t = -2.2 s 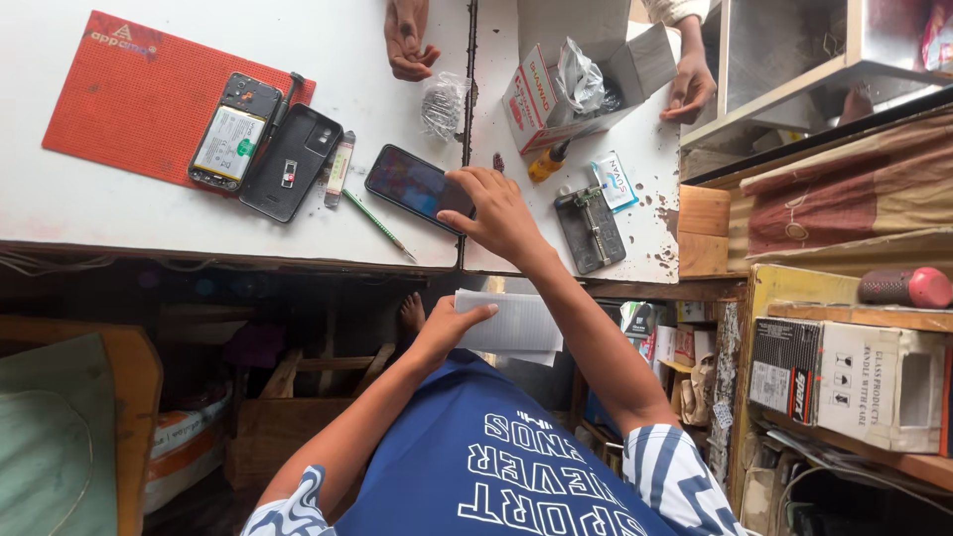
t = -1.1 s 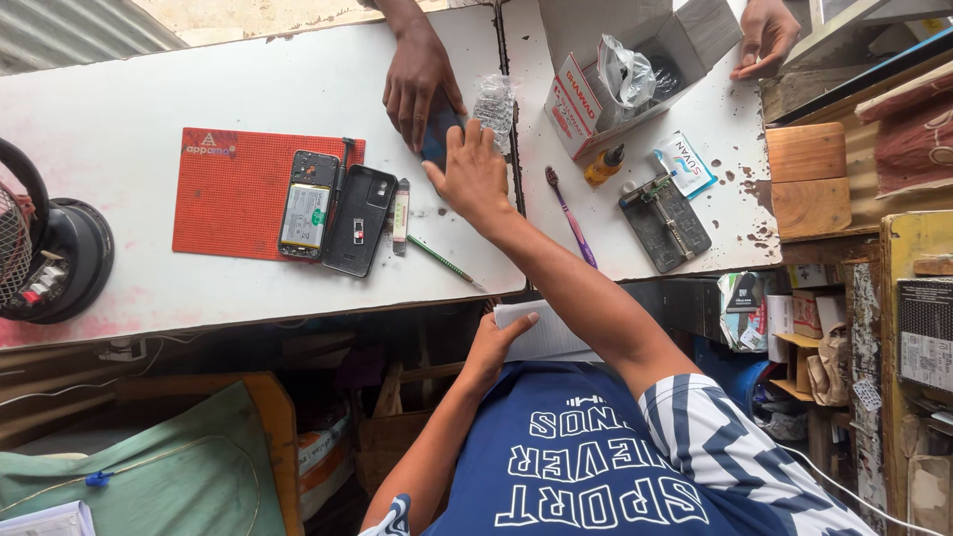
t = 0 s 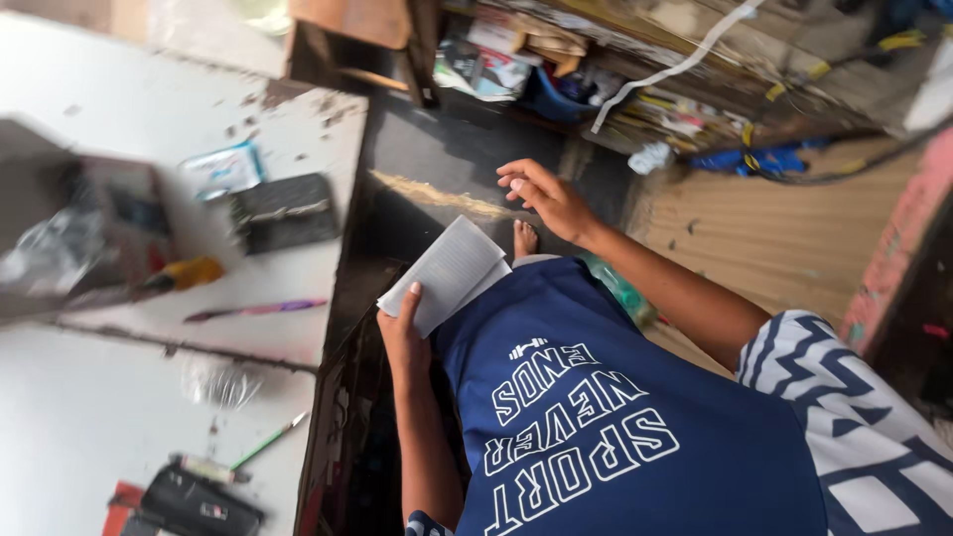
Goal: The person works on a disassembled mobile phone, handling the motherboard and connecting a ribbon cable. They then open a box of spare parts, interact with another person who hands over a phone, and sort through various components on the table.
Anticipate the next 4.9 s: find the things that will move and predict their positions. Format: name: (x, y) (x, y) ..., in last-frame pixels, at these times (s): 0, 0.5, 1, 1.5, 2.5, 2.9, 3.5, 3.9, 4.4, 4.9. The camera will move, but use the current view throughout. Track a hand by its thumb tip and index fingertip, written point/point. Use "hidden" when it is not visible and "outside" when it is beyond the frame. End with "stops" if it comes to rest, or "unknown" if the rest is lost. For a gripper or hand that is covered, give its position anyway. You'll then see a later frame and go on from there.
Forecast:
stack of translucent white plastic sheets: (447, 275) (567, 215) (681, 167) (657, 162) (668, 166) (656, 162) (659, 167) (673, 171) (662, 153) hidden
left hand: (414, 287)/(416, 279) (500, 202)/(514, 218) (443, 283)/(438, 301) (429, 308)/(425, 330) (435, 304)/(431, 323) stops
right hand: (513, 186)/(498, 173) (601, 222)/(595, 214) (673, 171)/(697, 179) (649, 173)/(676, 167) (666, 176)/(687, 167) (646, 167)/(677, 162) (666, 175)/(683, 150) (685, 177)/(693, 151) (672, 153)/(685, 139) (692, 126)/(695, 127)

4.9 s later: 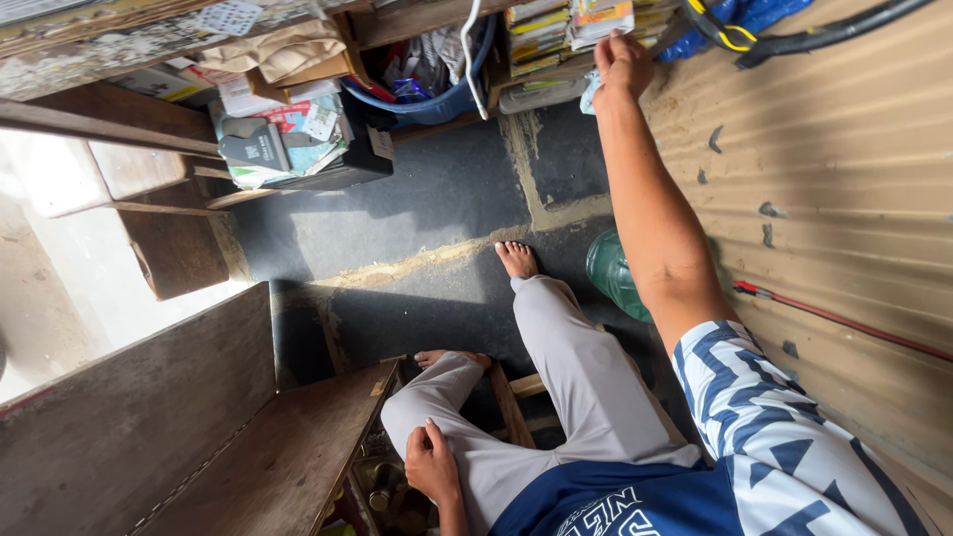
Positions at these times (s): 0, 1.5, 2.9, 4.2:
left hand: (427, 421)/(436, 445) outside outside outside
right hand: (617, 6)/(623, 5) outside outside outside

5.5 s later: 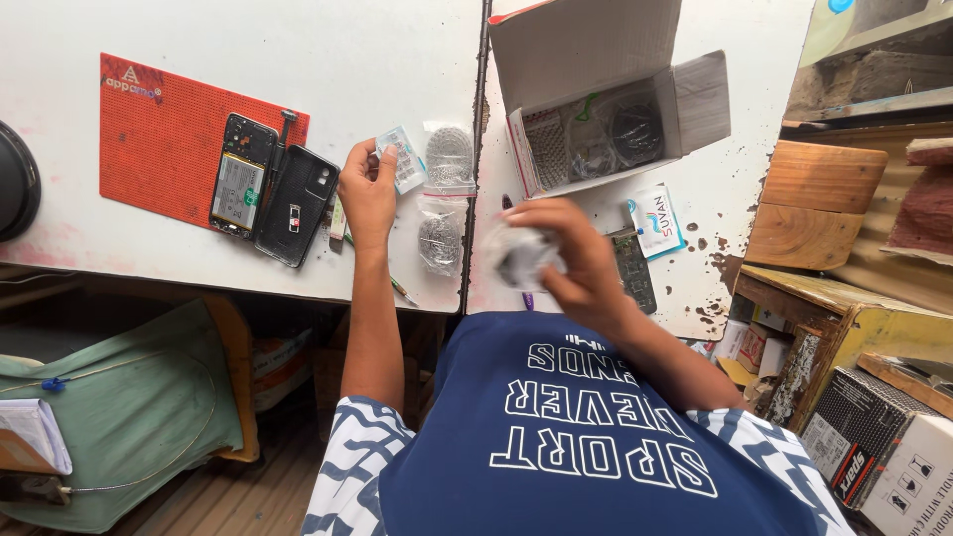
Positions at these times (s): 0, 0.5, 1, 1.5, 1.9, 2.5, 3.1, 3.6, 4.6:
clear zip bag with a silver and black parts strip: (523, 258) (490, 237) stops
pink zip bag with a dark round coil: (637, 131) (637, 131) (603, 141) (567, 152) (536, 162) (399, 194) stops
left hand: (392, 148)/(385, 144) (440, 164)/(428, 144) (506, 190)/(515, 141) (518, 196)/(508, 153) (508, 204)/(481, 141) (398, 187)/(381, 174) (527, 213)/(506, 159) (527, 187)/(509, 139) (534, 192)/(514, 143)
right hand: (538, 263)/(524, 226) (506, 294)/(476, 278) (561, 139)/(566, 132) (536, 152)/(539, 149) (576, 154)/(559, 142) (557, 139)/(570, 139) (560, 122)/(571, 131) (569, 136)/(566, 130) (708, 100)/(699, 81)

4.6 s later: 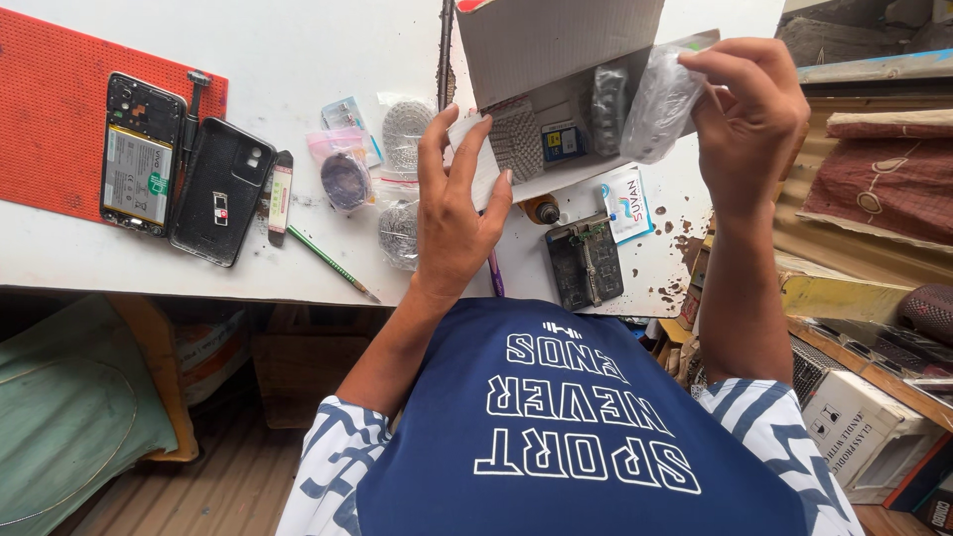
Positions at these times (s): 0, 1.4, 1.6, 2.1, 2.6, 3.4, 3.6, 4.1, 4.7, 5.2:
red-striped zip bag of whitish parts: (661, 101) (612, 93) (716, 95) (760, 140) (669, 164) hidden hidden hidden hidden (655, 180)
crinkled clear bag of metal parts: (515, 138) (541, 109) (593, 95) (547, 123) (513, 146) (519, 117) (520, 110) (531, 99) (518, 155) (518, 155)
tiny metal connector: hidden hidden hidden hidden hidden hidden hidden hidden (660, 165) (629, 281)
left hand: (507, 177)/(486, 122) (544, 116)/(530, 83) (589, 108)/(585, 78) (533, 95)/(523, 85) (503, 129)/(487, 109) (516, 165)/(528, 147) (521, 166)/(531, 154) (538, 159)/(541, 154) (544, 169)/(549, 151) (604, 296)/(611, 279)
right hand: (691, 81)/(688, 61) (599, 132)/(639, 78) (659, 132)/(736, 70) (710, 174)/(788, 127) (636, 180)/(685, 148) (586, 103)/(570, 101) (593, 90)/(581, 89) (616, 79)/(607, 77) (673, 163)/(682, 149) (635, 289)/(642, 276)

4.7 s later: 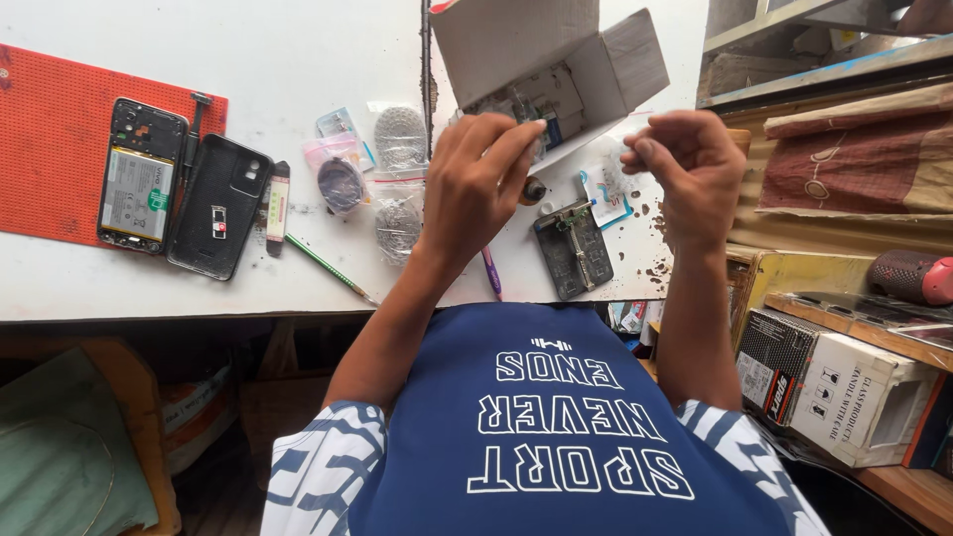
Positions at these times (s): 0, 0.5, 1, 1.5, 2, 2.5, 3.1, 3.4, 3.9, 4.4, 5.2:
tiny metal connector: (631, 143) (619, 256) (627, 268) (582, 311) (577, 277) (576, 254) (579, 228) (581, 228) (579, 228) (587, 229) (587, 222)
left hand: (529, 147)/(532, 128) (598, 265)/(603, 249) (623, 275)/(625, 266) (575, 314)/(574, 314) (573, 278)/(574, 275) (574, 262)/(571, 241) (391, 271)/(394, 259) (371, 270)/(374, 258) (375, 263)/(379, 252) stops
right hand: (643, 138)/(649, 126) (625, 262)/(630, 250) (628, 274)/(633, 262) (590, 320)/(591, 307) (583, 285)/(586, 275) (586, 257)/(582, 255) (585, 229)/(583, 230) (585, 229)/(584, 230) (583, 230)/(583, 231) (590, 231)/(591, 231) (587, 226)/(586, 224)

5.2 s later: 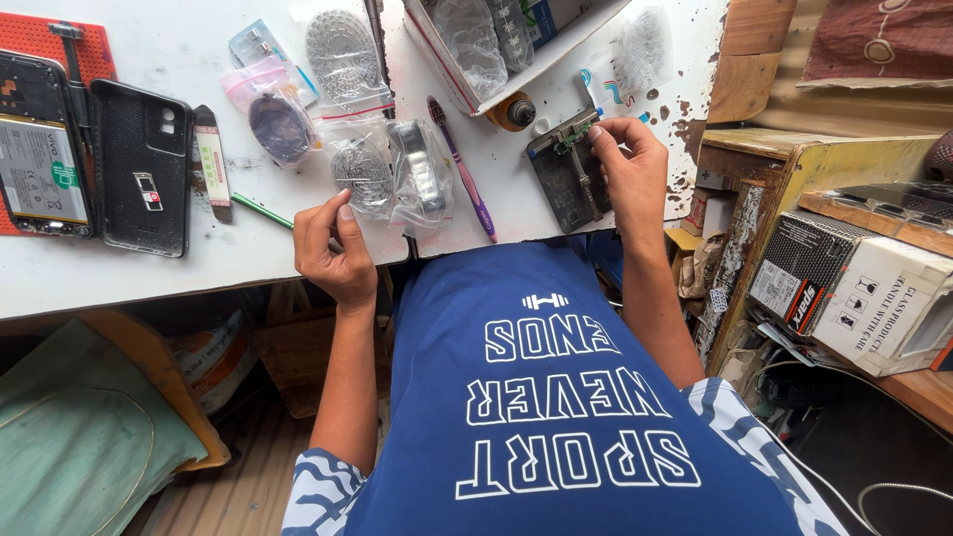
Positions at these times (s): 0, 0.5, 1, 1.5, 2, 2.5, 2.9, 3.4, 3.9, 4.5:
clear zip bag with a silver and black parts strip: (420, 170) (420, 170) (420, 170) (420, 170) (420, 170) (420, 170) (420, 170) (420, 170) (420, 170) (394, 158)
red-striped zip bag of whitish parts: (643, 52) (643, 52) (643, 52) (643, 52) outside outside outside outside outside outside
tiny metal connector: (591, 128) (578, 138) (589, 154) hidden hidden hidden hidden hidden hidden hidden
left hand: (343, 206)/(346, 194) (341, 207)/(344, 193) (345, 213)/(350, 199) (355, 191)/(358, 174) (327, 205)/(327, 188) (313, 202)/(313, 187) (336, 181)/(337, 166) (345, 181)/(346, 168) (379, 182)/(361, 155) (384, 202)/(389, 176)
right hand: (591, 132)/(591, 130) (584, 144)/(584, 134) (594, 163)/(595, 153) (639, 97)/(655, 62) (646, 33)/outside outside outside outside outside (478, 210)/(479, 154)

